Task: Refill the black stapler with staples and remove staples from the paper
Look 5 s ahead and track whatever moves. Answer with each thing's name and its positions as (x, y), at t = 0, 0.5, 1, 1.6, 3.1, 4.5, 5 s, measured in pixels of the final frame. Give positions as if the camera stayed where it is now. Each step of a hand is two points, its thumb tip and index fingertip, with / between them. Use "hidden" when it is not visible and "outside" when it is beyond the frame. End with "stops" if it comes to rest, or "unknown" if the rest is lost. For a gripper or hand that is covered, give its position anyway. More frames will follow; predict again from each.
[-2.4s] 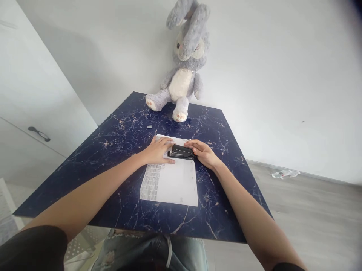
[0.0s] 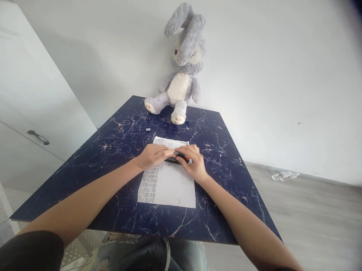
left hand: (171, 158)/(174, 155) (158, 136)/(160, 134) (149, 136)/(151, 133) (160, 135)/(163, 133) (167, 151)/(165, 149) stops
right hand: (178, 157)/(176, 151) (197, 144)/(196, 146) (210, 146)/(210, 147) (198, 142)/(197, 141) (179, 157)/(180, 151) stops

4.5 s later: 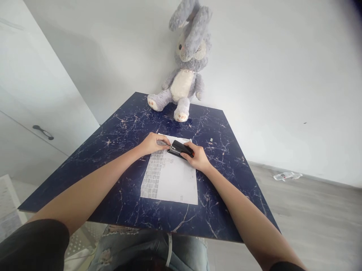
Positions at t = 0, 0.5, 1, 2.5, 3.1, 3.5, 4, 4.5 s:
black stapler: (180, 149) (181, 150) (181, 151) (186, 148) (189, 146) (190, 148) stops
left hand: (171, 148)/(170, 146) (170, 147)/(170, 144) (170, 149)/(171, 146) (172, 152)/(175, 150) (169, 146)/(172, 144) (169, 148)/(178, 150) stops
right hand: (182, 154)/(183, 148) (182, 154)/(183, 149) (182, 154)/(183, 149) (189, 149)/(187, 145) (192, 146)/(191, 143) (193, 147)/(192, 144) stops

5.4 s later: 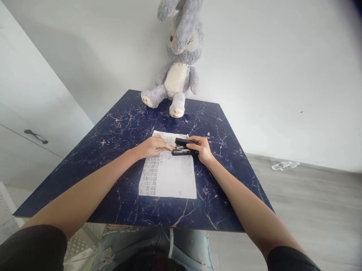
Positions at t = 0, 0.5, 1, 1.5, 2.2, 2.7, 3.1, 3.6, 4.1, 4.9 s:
black stapler: (184, 147) (184, 146) (183, 147) (182, 147) (182, 147) (181, 147) (180, 146) (180, 148) (200, 136) (189, 144)
white printed paper: (169, 166) (169, 166) (169, 166) (169, 166) (169, 166) (169, 166) (169, 166) (169, 166) (167, 166) (159, 167)
left hand: (169, 150)/(174, 150) (169, 149)/(174, 150) (169, 148)/(173, 150) (171, 148)/(173, 150) (172, 147)/(171, 148) (172, 146)/(170, 148) (171, 144)/(169, 148) (172, 146)/(167, 146) (170, 152)/(176, 148) (171, 158)/(182, 151)
right hand: (187, 144)/(186, 143) (186, 144)/(185, 143) (185, 145)/(184, 142) (184, 146)/(183, 143) (183, 146)/(182, 143) (183, 145)/(182, 143) (182, 145)/(181, 143) (179, 150)/(180, 145) (203, 134)/(203, 131) (188, 144)/(185, 136)

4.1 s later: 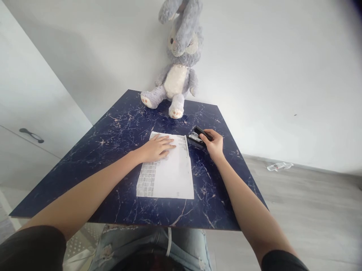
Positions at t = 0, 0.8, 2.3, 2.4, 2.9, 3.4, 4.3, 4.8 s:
black stapler: (199, 138) (188, 145) (187, 145) (187, 145) (185, 147) (184, 146) (192, 145) (170, 154)
white printed paper: (166, 166) (158, 167) stops
left hand: (169, 153)/(175, 149) (170, 158)/(181, 152) (171, 159)/(182, 152) (172, 159)/(183, 152) (174, 161)/(185, 154) (175, 163)/(186, 155) (176, 163)/(184, 157) (145, 121)/(135, 133)
right hand: (201, 135)/(202, 133) (187, 145)/(184, 137) (190, 145)/(184, 138) (190, 145)/(185, 138) (187, 147)/(182, 140) (186, 140)/(181, 138) (194, 136)/(195, 143) (164, 151)/(174, 154)

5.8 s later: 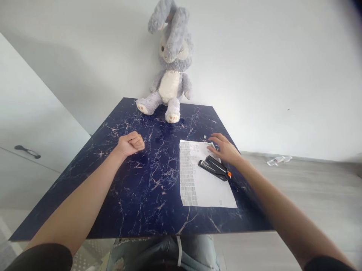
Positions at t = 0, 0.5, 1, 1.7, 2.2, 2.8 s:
white printed paper: (204, 173) (182, 176) (147, 172) (149, 172) (183, 184) (182, 181)
left hand: (138, 130)/(127, 140) (91, 121)/(95, 136) (88, 121)/(94, 137) (86, 121)/(95, 136) (105, 121)/(103, 136) (121, 134)/(117, 146)
right hand: (209, 147)/(209, 139) (176, 144)/(181, 135) (135, 140)/(135, 133) (146, 152)/(141, 146) (179, 159)/(173, 153) (176, 158)/(172, 150)

